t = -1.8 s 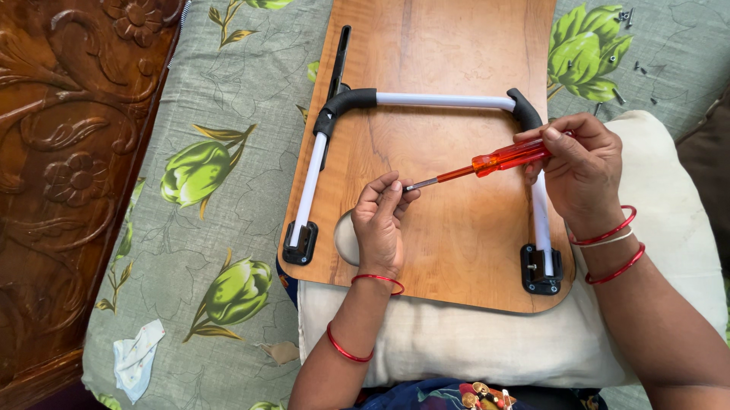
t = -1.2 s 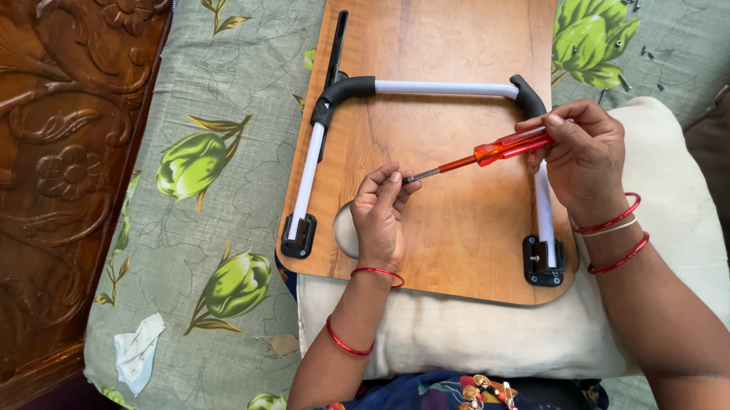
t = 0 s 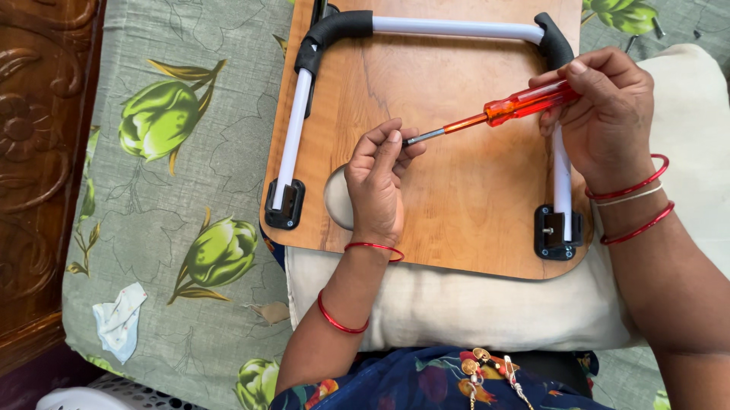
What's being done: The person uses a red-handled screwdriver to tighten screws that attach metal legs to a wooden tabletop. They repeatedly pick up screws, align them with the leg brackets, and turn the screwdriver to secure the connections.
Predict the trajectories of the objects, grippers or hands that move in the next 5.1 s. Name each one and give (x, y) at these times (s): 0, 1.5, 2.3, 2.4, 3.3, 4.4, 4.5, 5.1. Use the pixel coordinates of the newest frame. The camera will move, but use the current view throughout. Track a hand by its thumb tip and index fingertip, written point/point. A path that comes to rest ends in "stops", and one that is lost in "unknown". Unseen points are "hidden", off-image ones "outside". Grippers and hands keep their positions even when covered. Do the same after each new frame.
red-handled screwdriver: (504, 109) (515, 103) (508, 102) (501, 104) (484, 107) (271, 106) (261, 109) (228, 120)
small dark screw: (405, 142) (402, 136) (393, 130) (387, 128) (369, 128) (223, 162) (223, 158) (213, 161)
left hand: (393, 137)/(398, 124) (385, 133)/(384, 112) (378, 133)/(380, 112) (370, 133)/(374, 114) (358, 132)/(354, 104) (234, 204)/(235, 171) (235, 204)/(235, 171) (238, 201)/(241, 169)
right hand: (578, 70)/(576, 80) (594, 70)/(591, 71) (588, 72)/(582, 67) (581, 81)/(576, 76) (555, 89)/(557, 78) (288, 89)/(256, 30) (279, 102)/(244, 48) (244, 139)/(187, 87)

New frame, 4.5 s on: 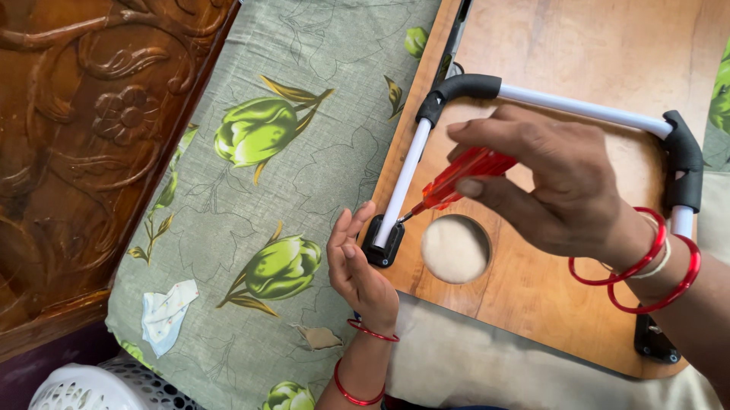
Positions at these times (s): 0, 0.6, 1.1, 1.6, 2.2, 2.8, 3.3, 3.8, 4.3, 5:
red-handled screwdriver: (449, 186) (424, 192) (418, 202) (408, 198) (406, 191) (408, 190) (410, 220) (420, 232) (398, 237) (384, 240)
small dark screw: (399, 221) (400, 225) (399, 238) hidden hidden hidden hidden hidden hidden hidden
left hand: (346, 246)/(348, 213) (348, 244)/(353, 212) (351, 240)/(360, 209) (408, 225)/(397, 208) (407, 221)/(399, 207) (408, 222)/(400, 211) (412, 221)/(393, 212) (407, 219)/(399, 205) (399, 224)/(395, 206) (395, 226)/(393, 209)
right hand: (462, 180)/(458, 135) (424, 208)/(405, 161) (428, 213)/(398, 149) (393, 218)/(433, 194) (387, 207)/(428, 181) (385, 204)/(437, 182) (399, 213)/(410, 178) (431, 231)/(396, 209) (381, 258)/(355, 212) (354, 251)/(386, 226)

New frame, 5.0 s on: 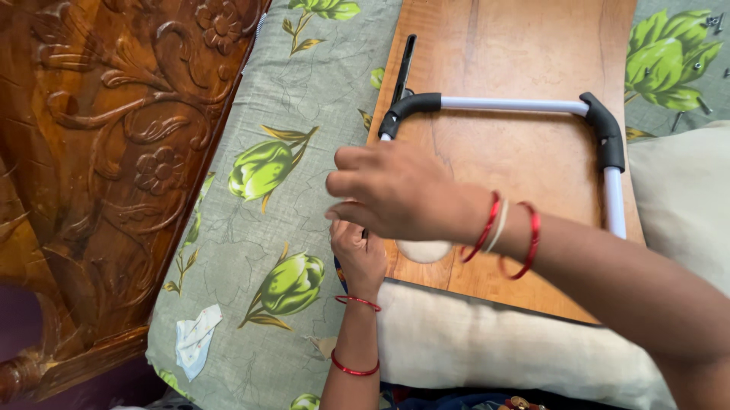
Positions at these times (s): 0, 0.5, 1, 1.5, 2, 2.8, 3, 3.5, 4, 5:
red-handled screwdriver: (347, 201) (342, 206) (343, 184) (360, 183) (360, 212) (333, 200) (338, 184) (344, 169) (370, 162) (381, 158)
left hand: (377, 215)/(373, 202) (379, 215)/(356, 194) (382, 207)/(375, 199) (383, 211)/(379, 211) (391, 218)/(365, 197) (372, 223)/(362, 201) (375, 212)/(369, 207) (379, 212)/(372, 207) (343, 222)/(367, 203) (344, 222)/(367, 203)
right hand: (328, 217)/(351, 196) (307, 238)/(315, 234) (318, 230)/(308, 226) (322, 219)/(297, 192) (314, 224)/(320, 215) (289, 209)/(303, 207) (291, 199)/(305, 192) (300, 191)/(306, 191) (326, 172)/(336, 183) (338, 166)/(344, 177)

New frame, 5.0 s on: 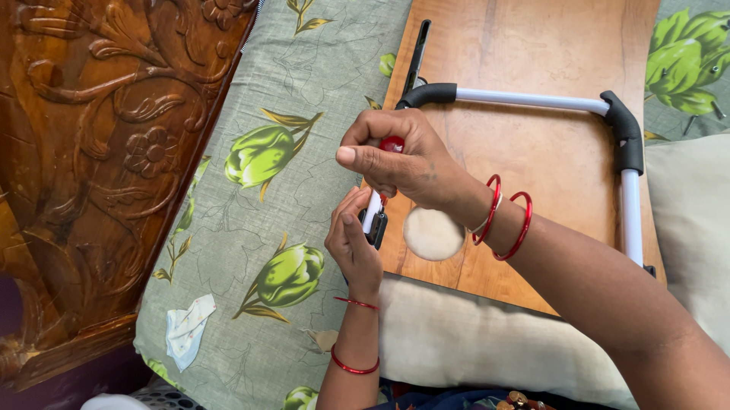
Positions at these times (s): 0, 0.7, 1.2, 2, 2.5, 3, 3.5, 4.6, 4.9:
red-handled screwdriver: (391, 147) (384, 177) (374, 179) (365, 156) (450, 172) outside outside outside outside
left hand: (347, 214)/(369, 195) (346, 215)/(371, 197) (391, 208)/(372, 194) (392, 204)/(383, 203) (403, 204)/(401, 194) (601, 181)/(595, 144) (631, 186)/(632, 153) (545, 132)/(541, 113) (532, 147)/(527, 136)
right hand: (345, 154)/(350, 167) (337, 190)/(345, 197) (340, 116)/(344, 138) (319, 150)/(322, 153) (420, 176)/(428, 161) outside outside outside outside

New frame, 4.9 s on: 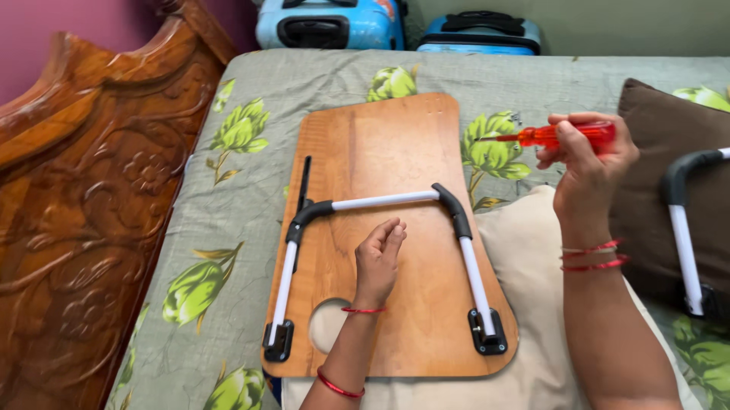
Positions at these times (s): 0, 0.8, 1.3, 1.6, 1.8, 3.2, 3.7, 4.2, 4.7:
red-handled screwdriver: (541, 137) (567, 140) (562, 134) (578, 135) (546, 157) (415, 247) (395, 294) (381, 306) (292, 331)
small dark screw: hidden hidden hidden (524, 109) (464, 141) (332, 278) (316, 295) (303, 308) (284, 308)
thin silver metal pin: hidden hidden hidden hidden hidden hidden (295, 298) (290, 309) (193, 372)
left hand: (399, 228)/(399, 218) (441, 218)/(439, 208) (441, 220)/(439, 209) (414, 219)/(414, 207) (394, 215)/(404, 206) (323, 276)/(331, 273) (301, 295)/(307, 284) (251, 346)/(253, 332) (259, 353)/(231, 338)
right hand: (567, 125)/(569, 124) (578, 135)/(582, 136) (573, 132)/(578, 133) (607, 138)/(613, 137) (603, 158)/(600, 155) (467, 230)/(457, 231) (414, 305)/(405, 286) (400, 315)/(392, 299) (313, 339)/(307, 325)

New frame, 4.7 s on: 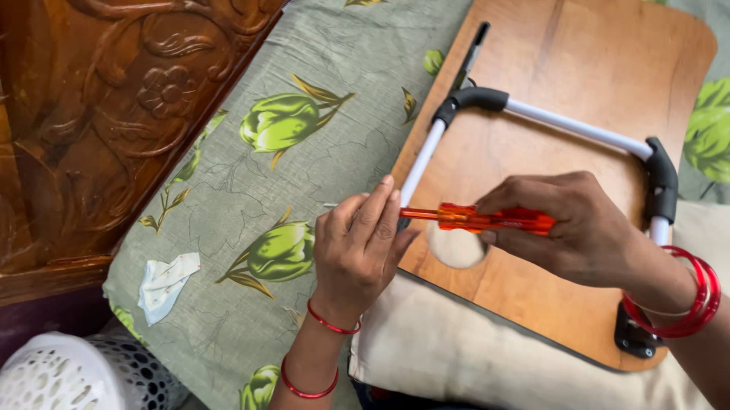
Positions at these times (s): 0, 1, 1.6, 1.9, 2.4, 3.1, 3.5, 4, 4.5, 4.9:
red-handled screwdriver: (462, 216) (426, 166) (473, 118) (495, 136) (495, 137) (478, 138) (460, 136) (454, 137) (455, 141) (455, 147)
wooden lap table with metal leg: (553, 165) (553, 165) (553, 165) (529, 112) (522, 108) (513, 109) (524, 125) (552, 135) (569, 148) (557, 149)
small dark screw: (403, 187) (353, 171) (417, 112) (455, 77) (455, 80) (429, 84) (407, 83) (400, 84) (408, 89) (416, 97)
thin silver metal pin: (330, 205) (312, 172) (340, 172) (353, 185) (357, 186) hidden hidden hidden hidden hidden
left hand: (408, 221)/(392, 191) (320, 175)/(308, 158) (335, 171)/(335, 163) (349, 180)/(350, 177) (356, 185)/(349, 182) (369, 190)/(358, 184) (388, 204)/(363, 178) (403, 205)/(377, 185) (406, 207)/(393, 195) (396, 210)/(380, 197)
right hand: (488, 236)/(484, 218) (457, 158)/(447, 155) (500, 130)/(487, 132) (521, 151)/(506, 152) (521, 149)/(508, 150) (503, 148)/(492, 144) (486, 142)/(472, 137) (477, 142)/(464, 140) (475, 148)/(464, 147) (471, 152)/(459, 152)

